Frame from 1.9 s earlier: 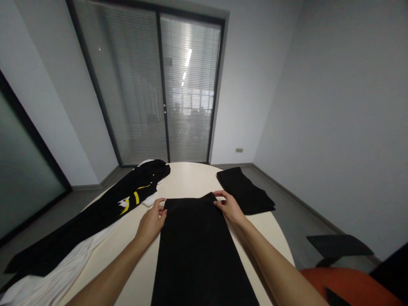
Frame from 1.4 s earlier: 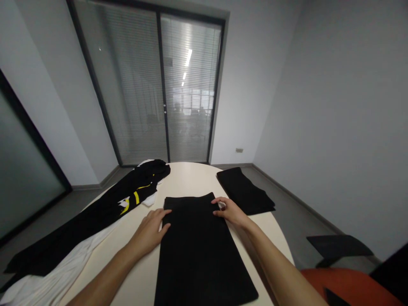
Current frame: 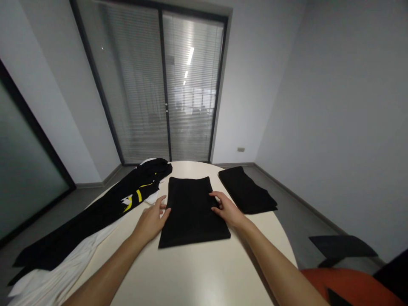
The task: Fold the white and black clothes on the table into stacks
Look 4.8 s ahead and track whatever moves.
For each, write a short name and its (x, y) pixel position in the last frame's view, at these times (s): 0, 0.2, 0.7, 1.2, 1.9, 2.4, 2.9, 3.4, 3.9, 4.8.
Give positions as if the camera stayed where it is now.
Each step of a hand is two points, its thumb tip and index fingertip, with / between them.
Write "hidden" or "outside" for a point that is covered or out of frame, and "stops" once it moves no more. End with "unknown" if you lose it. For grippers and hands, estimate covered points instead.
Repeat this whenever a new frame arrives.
plain black folded garment: (192, 208) (192, 209) (192, 202) (192, 203) (191, 202) (192, 201) (192, 206) (194, 232) (195, 247) (195, 250)
left hand: (168, 209)/(167, 198) (167, 223)/(170, 206) (174, 228)/(173, 215) (172, 221)/(171, 216) (185, 237)/(189, 216) (182, 226)/(185, 223) (172, 238)/(177, 237) (186, 247)/(194, 221) (186, 234)/(191, 215) (166, 208)/(168, 197)
right hand: (214, 209)/(210, 196) (214, 220)/(209, 205) (222, 226)/(213, 207) (221, 222)/(213, 210) (200, 223)/(197, 207) (204, 241)/(196, 221) (211, 237)/(206, 234) (198, 231)/(196, 206) (205, 233)/(201, 206) (213, 203)/(211, 195)

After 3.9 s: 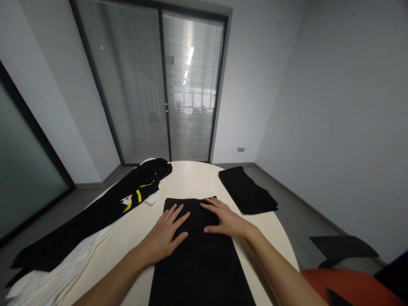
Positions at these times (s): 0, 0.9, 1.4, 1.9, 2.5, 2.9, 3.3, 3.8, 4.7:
plain black folded garment: (196, 248) (195, 251) (195, 252) (194, 239) (192, 224) (193, 236) (193, 226) (191, 223) (190, 222)
left hand: (186, 234)/(191, 215) (166, 208)/(168, 197) (167, 211)/(169, 209) (169, 204)/(166, 201) (167, 205)/(168, 200) (167, 235)/(164, 229) (169, 238)/(179, 216) (166, 237)/(173, 229) (168, 251)/(175, 243)
right hand: (205, 234)/(201, 206) (213, 203)/(211, 195) (214, 207)/(215, 205) (216, 197)/(220, 194) (219, 204)/(224, 201) (229, 229)/(229, 217) (224, 226)/(213, 216) (223, 228)/(216, 224) (219, 241)/(213, 228)

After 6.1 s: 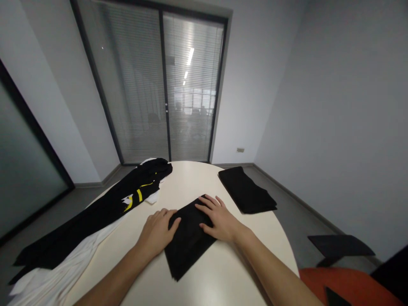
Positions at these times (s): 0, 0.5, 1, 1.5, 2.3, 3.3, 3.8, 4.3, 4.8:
plain black folded garment: (190, 232) (205, 225) (205, 225) (204, 227) (212, 212) (247, 185) (243, 186) (249, 185) (249, 185)
left hand: (179, 218)/(178, 213) (185, 235)/(179, 237) (192, 252)/(197, 222) (199, 254)/(206, 226) (192, 236)/(190, 213) unknown
right hand: (199, 230)/(194, 207) (219, 222)/(207, 207) (212, 209)/(220, 212) (213, 209)/(217, 206) (221, 197)/(217, 192) (248, 170)/(248, 163) (236, 180)/(238, 176) (211, 193)/(210, 190) (209, 202)/(208, 197)

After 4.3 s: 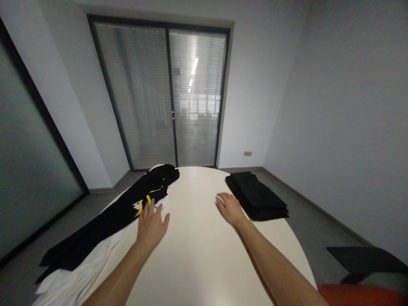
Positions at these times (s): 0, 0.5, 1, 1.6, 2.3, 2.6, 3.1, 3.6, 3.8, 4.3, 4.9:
black printed T-shirt: (119, 214) (119, 214) (118, 215) (120, 214) (175, 203) (181, 213) (185, 241) (183, 247) (184, 247) (179, 233) (182, 237)
left hand: (166, 214)/(161, 205) (158, 211)/(153, 206) (158, 209)/(155, 197) (139, 201)/(133, 199) (191, 234)/(198, 215) (200, 252)/(213, 233) (184, 218)/(181, 203) (170, 216)/(167, 202) (165, 218)/(166, 208) (142, 200)/(140, 194) (168, 213)/(163, 220)
right hand: (219, 199)/(218, 196) (217, 209)/(216, 203) (217, 209)/(216, 203) (217, 209)/(216, 203) (216, 205)/(215, 205) (205, 209)/(207, 198) (210, 242)/(204, 238) (213, 216)/(215, 216) (216, 214)/(215, 217) (257, 185)/(253, 180) (224, 200)/(229, 214)

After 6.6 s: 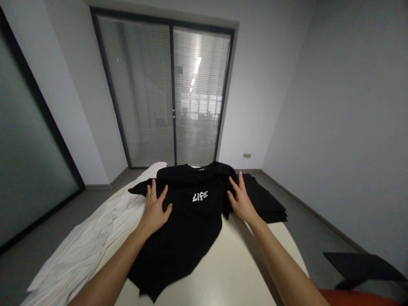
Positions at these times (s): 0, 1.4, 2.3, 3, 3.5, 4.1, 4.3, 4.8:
black printed T-shirt: (183, 223) (175, 216) (179, 218) (182, 223) (184, 226) (186, 230) (186, 237) (190, 238)
left hand: (169, 203)/(167, 187) (169, 207)/(166, 206) (172, 215)/(172, 215) (171, 214)/(171, 215) (179, 238)/(183, 213) (188, 260)/(188, 260) (190, 301)/(189, 291) (196, 272)/(204, 252)
right hand: (229, 191)/(228, 178) (218, 210)/(219, 210) (206, 229)/(198, 219) (225, 210)/(226, 208) (222, 211)/(221, 209) (232, 195)/(227, 208) (225, 210)/(226, 215) (227, 237)/(222, 221)

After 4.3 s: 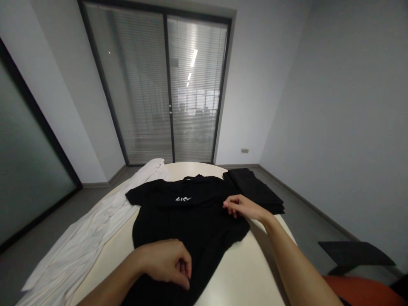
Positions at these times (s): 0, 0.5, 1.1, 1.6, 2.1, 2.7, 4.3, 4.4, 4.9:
black printed T-shirt: (184, 231) (188, 232) (193, 236) (193, 237) (192, 234) (189, 225) stops
left hand: (188, 295)/(188, 285) (195, 265)/(202, 246) (202, 280)/(206, 277) (181, 230)/(182, 218) (164, 187)/(167, 176) (159, 177)/(159, 177) (135, 181)/(135, 183) (131, 177)/(133, 177) (133, 179)/(133, 174)
right hand: (223, 204)/(224, 209) (226, 230)/(220, 215) (212, 220)/(213, 217) (215, 221)/(218, 216) (219, 192)/(217, 190) (217, 179)/(219, 178) (203, 198)/(204, 193) stops

